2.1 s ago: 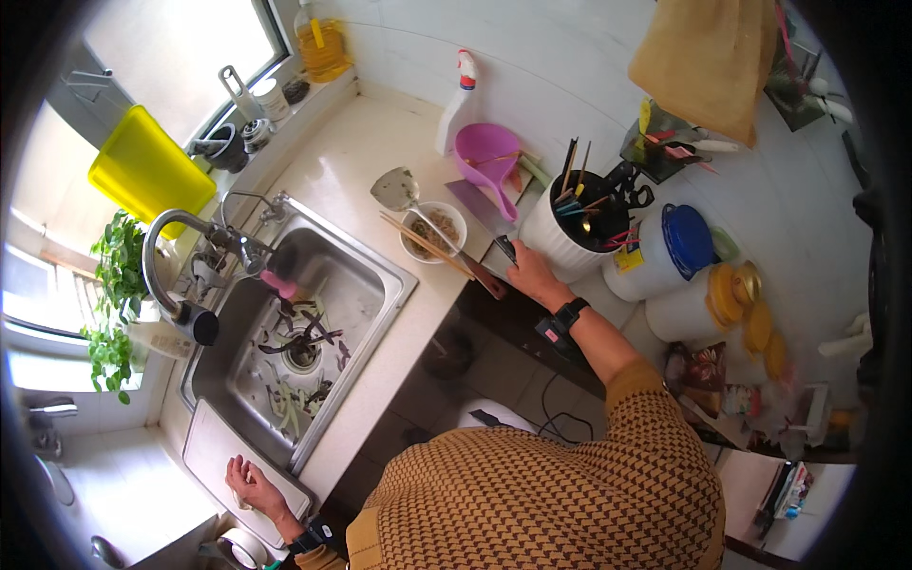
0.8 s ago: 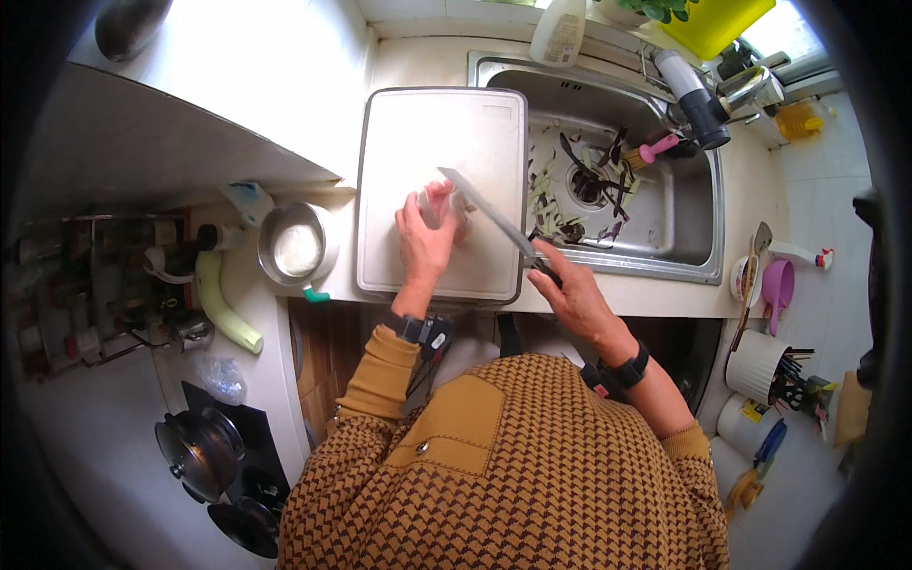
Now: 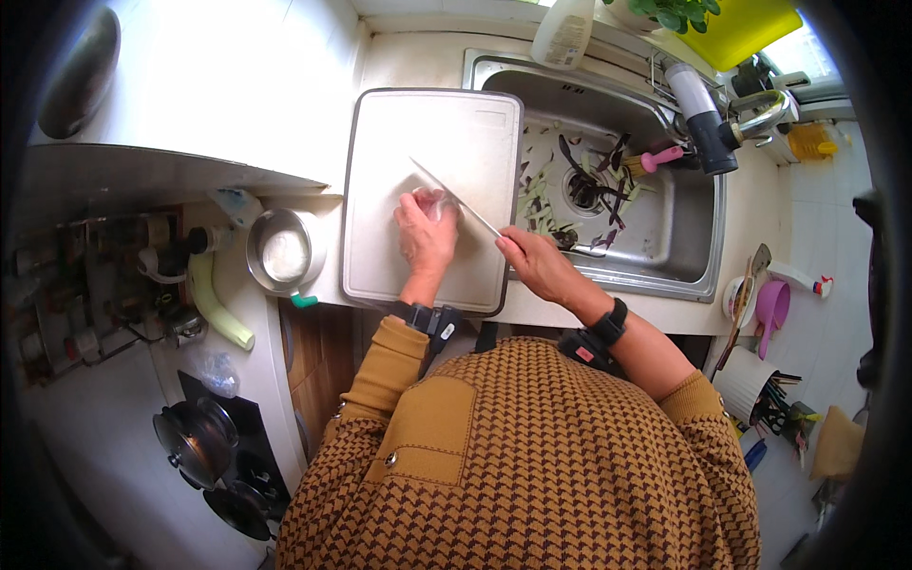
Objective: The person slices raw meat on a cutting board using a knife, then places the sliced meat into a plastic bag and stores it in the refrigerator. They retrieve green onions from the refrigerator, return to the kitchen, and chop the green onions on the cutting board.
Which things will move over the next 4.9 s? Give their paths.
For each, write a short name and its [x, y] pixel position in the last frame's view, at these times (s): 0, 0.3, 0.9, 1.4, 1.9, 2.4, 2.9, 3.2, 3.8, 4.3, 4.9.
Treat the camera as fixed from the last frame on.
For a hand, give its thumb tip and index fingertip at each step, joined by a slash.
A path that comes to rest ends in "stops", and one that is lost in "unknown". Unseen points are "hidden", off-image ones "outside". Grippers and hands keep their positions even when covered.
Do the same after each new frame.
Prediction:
kitchen cleaver with dark handle: [459, 199] [432, 174] [461, 221] [408, 185] [459, 216] [433, 191] [459, 214] [426, 189] [449, 214] [418, 184] [455, 211]
right hand: [501, 242]/[505, 247] [472, 207]/[475, 212] [508, 256]/[515, 263] [453, 220]/[458, 222] [507, 247]/[514, 258] [480, 224]/[482, 229] [507, 251]/[515, 259] [469, 223]/[481, 233] [499, 246]/[507, 256] [464, 217]/[473, 226] [502, 242]/[512, 256]

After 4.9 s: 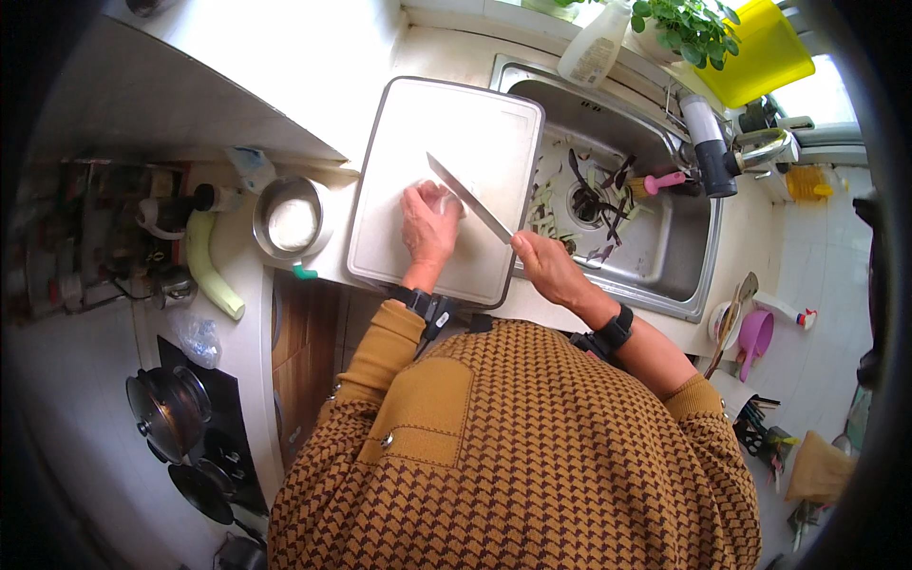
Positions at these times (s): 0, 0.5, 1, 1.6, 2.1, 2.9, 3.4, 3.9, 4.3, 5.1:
kitchen cleaver with dark handle: [472, 201] [447, 175] [468, 197] [457, 179] [452, 186] [466, 203] [425, 168] [470, 202] [441, 181] [441, 181]
right hand: [514, 235]/[520, 251] [485, 206]/[489, 220] [506, 230]/[515, 249] [501, 216]/[506, 227] [495, 219]/[506, 232] [513, 237]/[524, 250] [466, 196]/[472, 205] [512, 236]/[520, 253] [474, 213]/[481, 224] [484, 213]/[495, 227]

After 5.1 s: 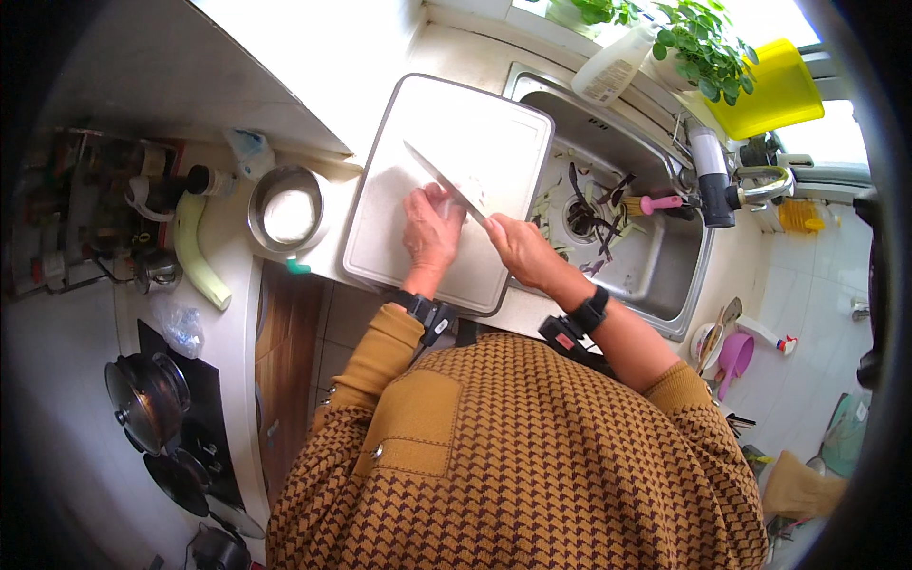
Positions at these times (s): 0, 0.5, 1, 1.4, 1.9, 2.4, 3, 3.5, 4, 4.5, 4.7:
kitchen cleaver with dark handle: [447, 185] [461, 170] [446, 185] [457, 161] [460, 197] [459, 169] [443, 187] [458, 185] [446, 190] [437, 159] [460, 193]
right hand: [488, 222]/[496, 236] [503, 213]/[506, 231] [485, 224]/[491, 239] [491, 201]/[495, 219] [496, 236]/[503, 254] [497, 212]/[500, 226] [482, 224]/[485, 235] [503, 227]/[506, 244] [487, 229]/[495, 243] [472, 193]/[470, 206] [501, 232]/[504, 250]

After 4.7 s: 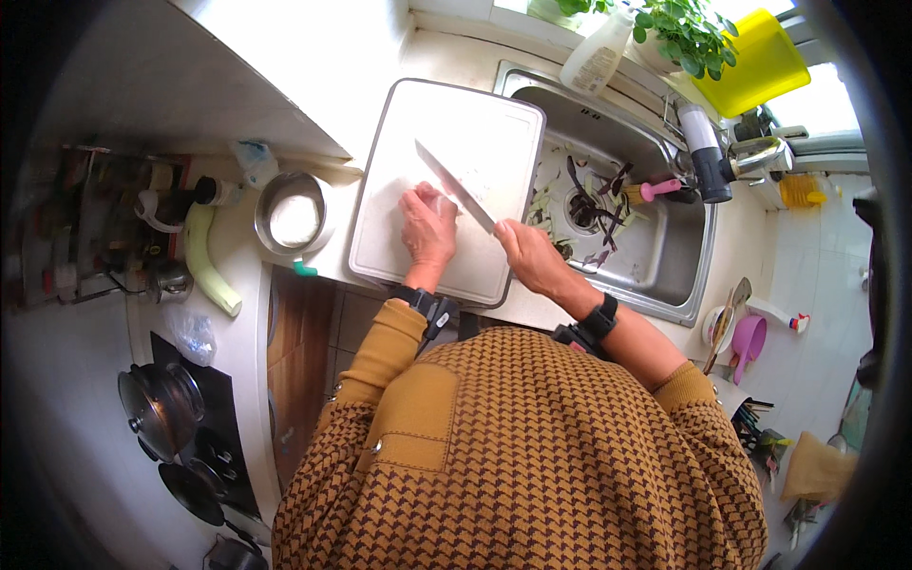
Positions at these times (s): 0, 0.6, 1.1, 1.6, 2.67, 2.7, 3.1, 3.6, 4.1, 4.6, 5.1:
kitchen cleaver with dark handle: [457, 188] [440, 172] [454, 195] [448, 162] [438, 177] [441, 182] [416, 172] [423, 167] [455, 211] [423, 195] [435, 216]
piece of raw meat: [432, 198] [431, 195] [433, 198] [430, 195] [429, 197] [429, 196] [413, 188] [420, 193] [430, 208] [433, 212] [452, 235]
left hand: [450, 196]/[428, 196] [448, 199]/[425, 194] [450, 198]/[428, 194] [445, 198]/[420, 195] [448, 196]/[422, 192] [448, 196]/[423, 192] [430, 190]/[410, 184] [436, 195]/[413, 188] [444, 213]/[423, 204] [452, 212]/[431, 206] [476, 235]/[452, 229]
right hand: [500, 223]/[505, 242] [475, 202]/[478, 217] [491, 227]/[497, 249] [475, 192]/[470, 204] [475, 208]/[475, 223] [478, 215]/[479, 229] [451, 207]/[456, 217] [451, 199]/[450, 207] [502, 251]/[508, 267] [468, 230]/[478, 242] [486, 243]/[499, 259]

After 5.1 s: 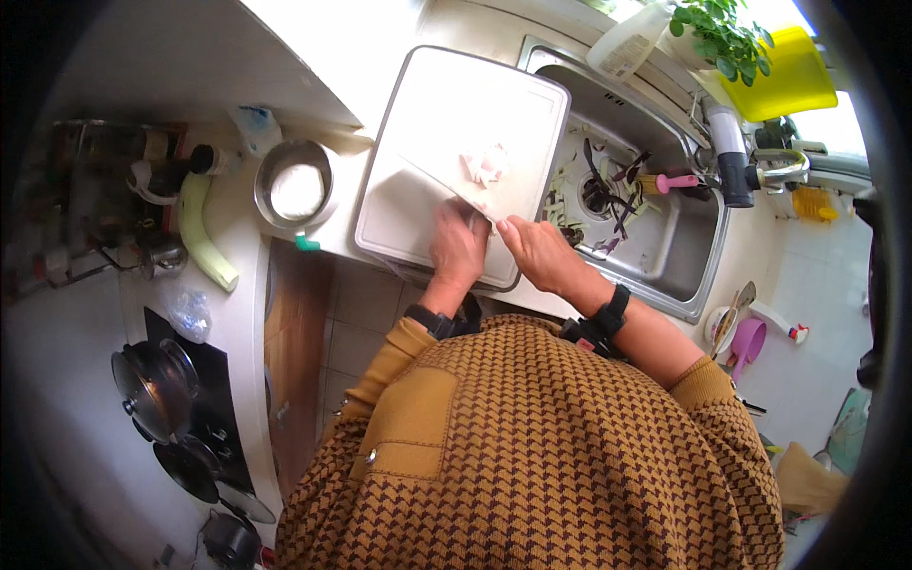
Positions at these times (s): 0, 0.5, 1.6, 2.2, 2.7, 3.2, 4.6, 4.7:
kitchen cleaver with dark handle: [450, 192] [464, 202] [477, 220] [463, 193] [463, 212] [445, 160] [422, 192] [422, 194]
left hand: [491, 214]/[465, 206] [488, 209]/[463, 200] [462, 207]/[444, 206] [470, 212]/[447, 207] [470, 214]/[451, 209] [471, 218]/[451, 206] stops
right hand: [503, 225]/[514, 242] [511, 231]/[522, 241] [529, 245]/[540, 258] [518, 218]/[528, 232] [523, 235]/[538, 243] [492, 189]/[495, 206] [478, 212]/[489, 216] [474, 212]/[483, 216]

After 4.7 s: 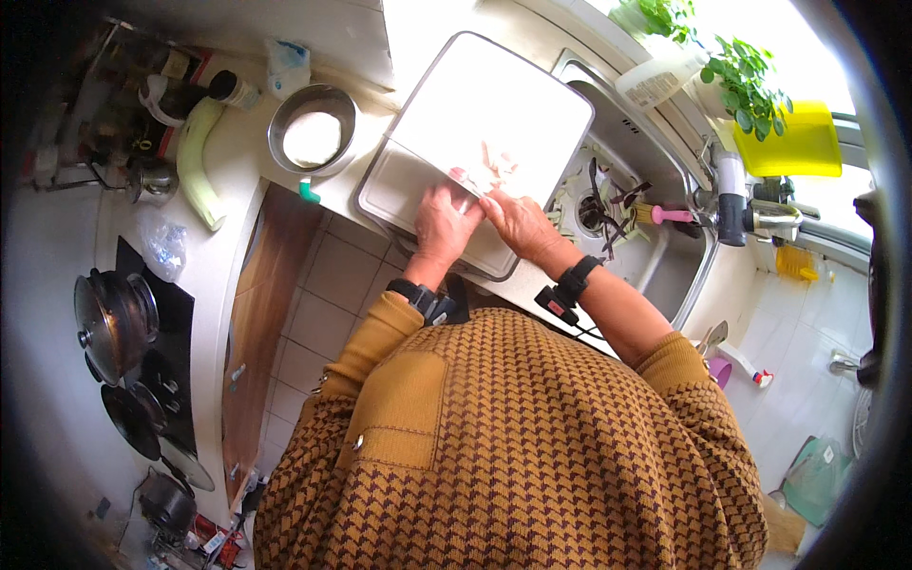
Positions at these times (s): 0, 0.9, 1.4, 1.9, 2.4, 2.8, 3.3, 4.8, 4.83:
kitchen cleaver with dark handle: [436, 170] [458, 162] [491, 195] [424, 156] [480, 185] [463, 176] [483, 191] stops
right hand: [484, 198]/[489, 204] [501, 194]/[500, 207] [540, 227]/[538, 245] [471, 188]/[479, 202] [531, 215]/[529, 233] [506, 211]/[505, 228] [534, 230]/[534, 245] [531, 226]/[530, 242] [530, 225]/[529, 240]

